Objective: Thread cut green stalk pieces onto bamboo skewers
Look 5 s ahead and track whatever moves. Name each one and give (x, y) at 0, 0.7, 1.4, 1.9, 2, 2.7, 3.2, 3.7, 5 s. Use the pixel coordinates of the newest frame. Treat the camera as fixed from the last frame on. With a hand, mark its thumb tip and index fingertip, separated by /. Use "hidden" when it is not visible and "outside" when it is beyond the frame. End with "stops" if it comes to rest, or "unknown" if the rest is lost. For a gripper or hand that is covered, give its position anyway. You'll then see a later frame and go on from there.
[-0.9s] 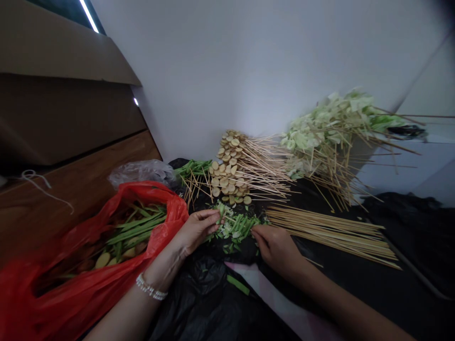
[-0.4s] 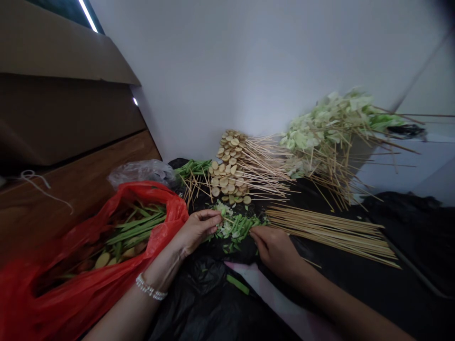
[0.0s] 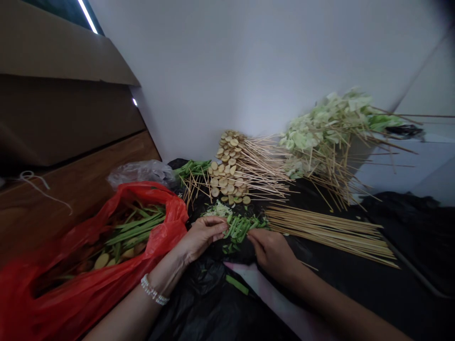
bamboo skewer with green stalk pieces: (245, 232) (247, 225) (247, 224) (248, 225) (248, 225) (246, 228) (245, 228) (244, 230) (255, 216)
cut green stalk piece: hidden hidden (212, 228) (219, 217) (216, 213) (225, 220) (224, 221) (224, 224) hidden
left hand: (228, 226)/(225, 222) (220, 225)/(218, 228) (214, 228)/(212, 230) (222, 218)/(220, 215) (218, 213)/(218, 211) (223, 218)/(219, 212) (224, 221)/(222, 214) (222, 226)/(220, 218) (227, 223)/(224, 221)
right hand: (252, 236)/(252, 248) (254, 231)/(253, 241) (255, 229)/(252, 237) (255, 229)/(254, 239) (255, 229)/(254, 239) (253, 232)/(253, 243) (253, 233)/(254, 244) (253, 236)/(253, 248) (262, 221)/(259, 228)

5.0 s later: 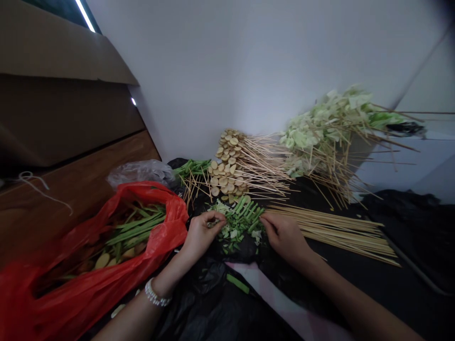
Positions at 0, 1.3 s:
bamboo skewer with green stalk pieces: (255, 215) (247, 224)
left hand: (227, 223)/(225, 220) (223, 215)/(221, 209)
right hand: (262, 220)/(259, 227) (255, 231)/(255, 241)

